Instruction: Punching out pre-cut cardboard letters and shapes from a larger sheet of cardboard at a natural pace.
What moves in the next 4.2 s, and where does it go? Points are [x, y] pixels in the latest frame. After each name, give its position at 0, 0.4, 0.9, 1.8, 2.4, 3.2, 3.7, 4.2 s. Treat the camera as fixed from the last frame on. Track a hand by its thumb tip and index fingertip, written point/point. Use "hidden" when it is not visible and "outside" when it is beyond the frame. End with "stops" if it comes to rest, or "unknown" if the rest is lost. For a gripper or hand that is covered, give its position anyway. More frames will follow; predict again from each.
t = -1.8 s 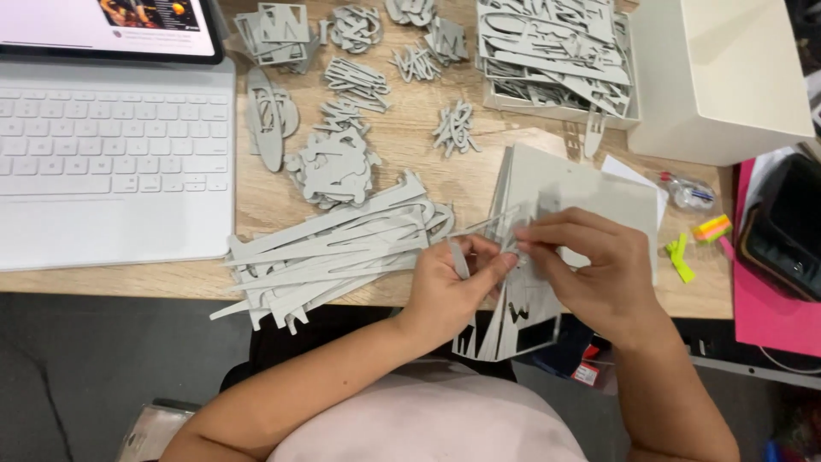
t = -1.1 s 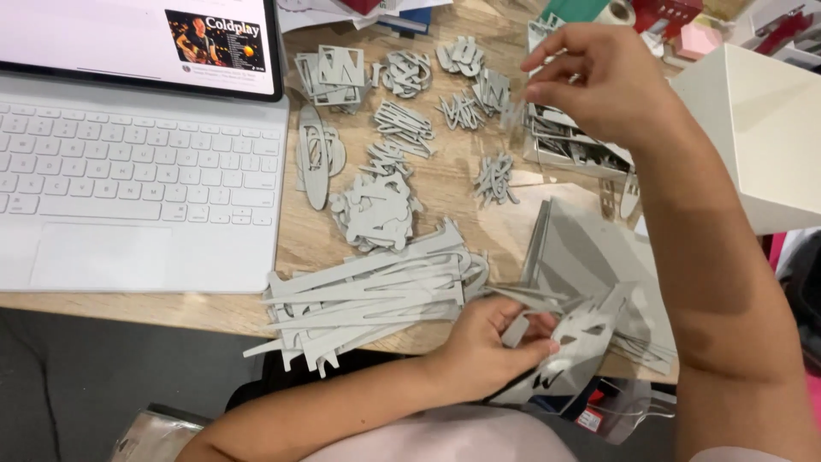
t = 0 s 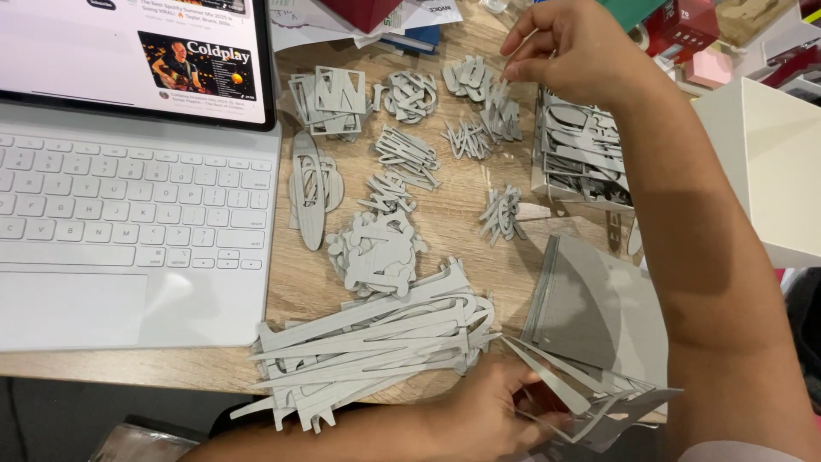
grey die-cut cardboard sheet with W cutouts: [605, 404] [604, 402] [605, 404] [604, 404] [596, 405] [569, 395] [565, 403] [581, 420]
small grey cardboard letter: [498, 95] [495, 99] [501, 115] hidden hidden hidden hidden hidden
left hand: [571, 424]/[575, 402] [567, 421]/[565, 407] [566, 419]/[561, 411] [566, 415]/[564, 403] [567, 411]/[567, 392] [558, 384]/[552, 358] [551, 373]/[552, 374] [591, 413]/[584, 394]
right hand: [508, 71]/[507, 60] [501, 81]/[501, 70] [507, 73]/[508, 63] [495, 124]/[479, 123] [404, 152]/[374, 156] [595, 395]/[625, 352] [613, 387]/[632, 368] [602, 382]/[624, 368]

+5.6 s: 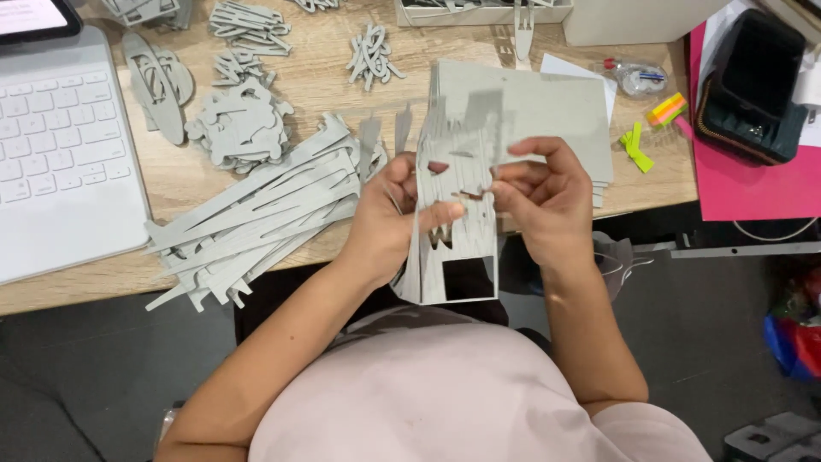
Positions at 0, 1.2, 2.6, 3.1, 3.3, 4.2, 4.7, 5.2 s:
grey die-cut cardboard sheet with W cutouts: [455, 205] [454, 219] [461, 200] [474, 181] [465, 191] [461, 204] [455, 199] [448, 195]
ornate grey cardboard letter W: hidden [508, 200] [234, 131] stops
left hand: [469, 211]/[449, 169] [471, 201]/[466, 175] [462, 212]/[459, 173] [471, 220]/[462, 160] [484, 227]/[465, 178] [486, 238]/[468, 193] [478, 226]/[465, 191] [473, 209]/[457, 188]
right hand: [491, 187]/[504, 156] [532, 189]/[532, 186] unknown

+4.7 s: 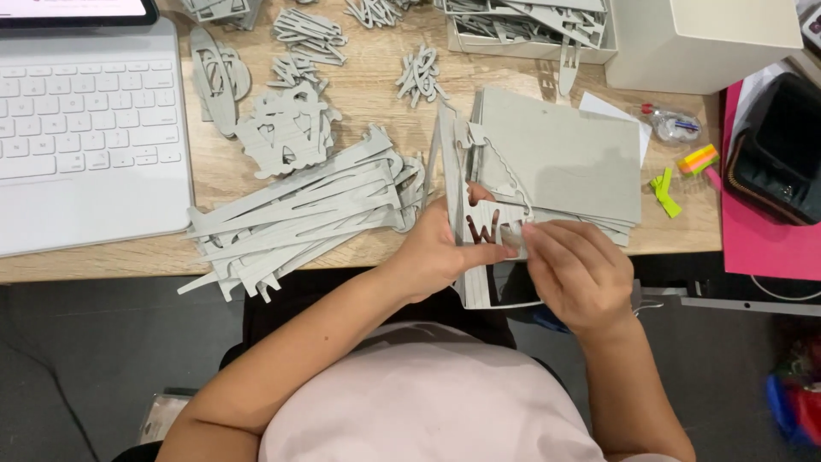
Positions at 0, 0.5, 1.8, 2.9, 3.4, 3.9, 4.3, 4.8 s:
grey die-cut cardboard sheet with X shapes: hidden hidden hidden [553, 145] [553, 145] [553, 145] [553, 145] [579, 164]
left hand: [506, 250]/[497, 214] [504, 233]/[490, 211] [503, 251]/[508, 210] [495, 247]/[513, 197] [501, 250]/[516, 222] [501, 246]/[515, 220] [506, 250]/[516, 235] [501, 249]/[511, 236]
right hand: [527, 238]/[523, 228] [514, 247]/[514, 244] outside unknown

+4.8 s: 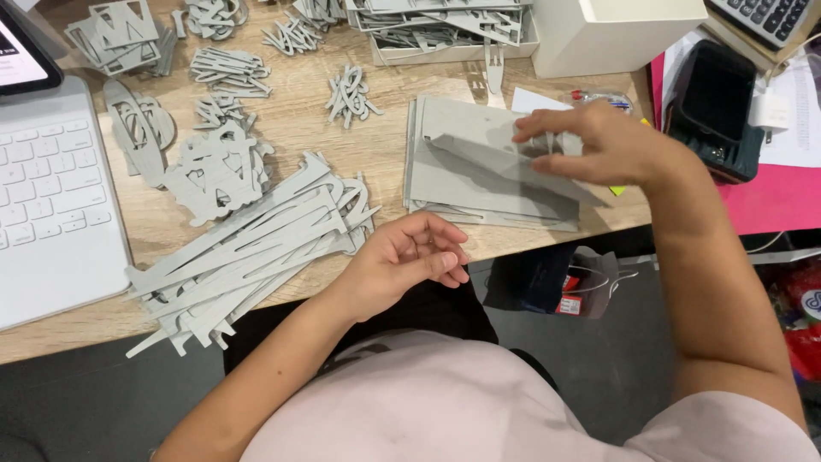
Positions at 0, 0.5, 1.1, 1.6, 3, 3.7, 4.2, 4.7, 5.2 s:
grey die-cut cardboard sheet with X shapes: [516, 164] [494, 160] [562, 87] [430, 155] [453, 152] [449, 165] [442, 170] [404, 169] [399, 175]
left hand: [452, 260]/[461, 245] [455, 266]/[467, 252] [459, 258]/[464, 227] [422, 212]/[407, 175] [456, 243]/[448, 185] [450, 230]/[449, 173] [454, 254]/[444, 186] [447, 246]/[449, 200] [450, 244]/[452, 204]
right hand: [536, 166]/[516, 142] [492, 235]/[495, 139] [665, 66]/[653, 75] [492, 210]/[506, 127] [502, 171]/[531, 154] [504, 175]/[545, 123] [460, 214]/[503, 172] [465, 227]/[479, 191] [466, 226]/[468, 207]

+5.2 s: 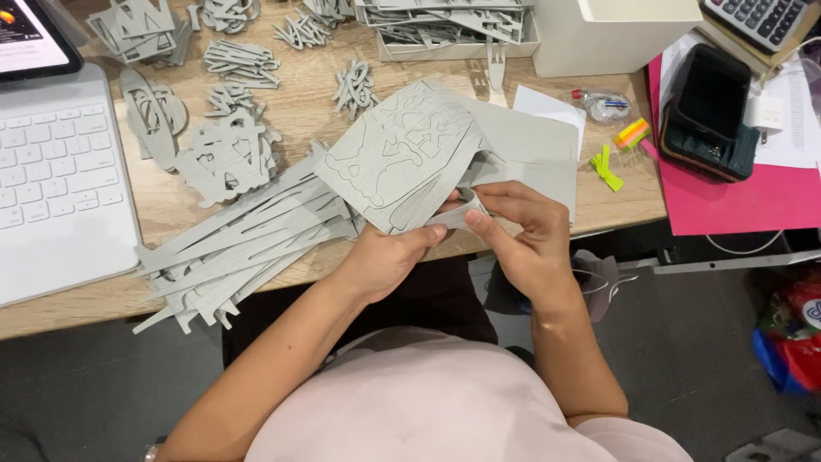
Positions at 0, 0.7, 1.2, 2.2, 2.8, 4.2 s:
grey die-cut cardboard sheet with X shapes: [403, 157] [451, 168] [462, 157] [486, 156] [494, 163] [488, 174]
left hand: [450, 230]/[453, 190] [469, 275]/[466, 209] [438, 215]/[437, 221] [444, 207]/[441, 210] [437, 188]/[452, 221] [444, 208]/[421, 238]
right hand: [466, 211]/[468, 192] [478, 211]/[452, 209] [502, 197]/[479, 199] [496, 190]/[458, 186] [447, 212]/[444, 205] [539, 180]/[538, 181]

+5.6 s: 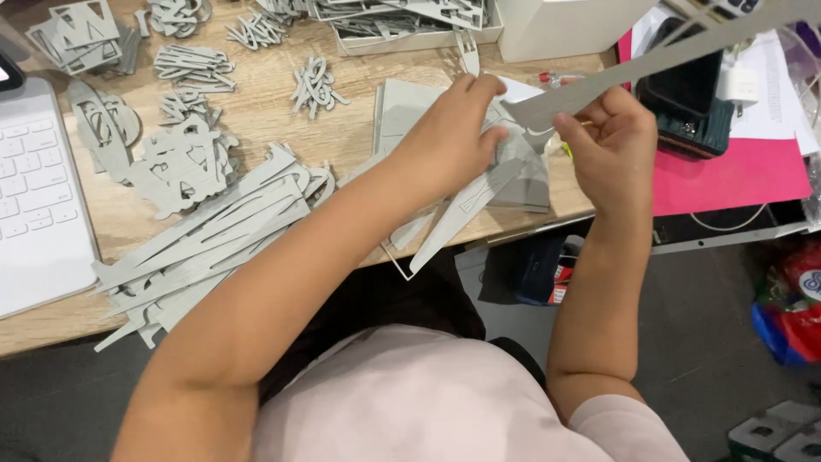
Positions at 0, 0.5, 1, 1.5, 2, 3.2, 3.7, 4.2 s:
grey die-cut cardboard sheet with X shapes: [455, 186] [438, 183] stops
long narrow grey cardboard letter X: [661, 60] [553, 50] [529, 49] [499, 47] [474, 37] [456, 36] [450, 50] hidden
left hand: [504, 129]/[504, 93] [510, 117]/[507, 117] [502, 124]/[507, 115] [513, 99]/[495, 114] [476, 60]/[493, 66] [497, 83]/[522, 73] [492, 143]/[506, 98] [430, 18]/[435, 46]
right hand: [556, 115]/[563, 99] [507, 130]/[526, 102] [511, 130]/[518, 114] [499, 128]/[505, 109] [514, 137]/[497, 128] [525, 120]/[510, 111] [523, 121]/[515, 110] [517, 118]/[514, 111]

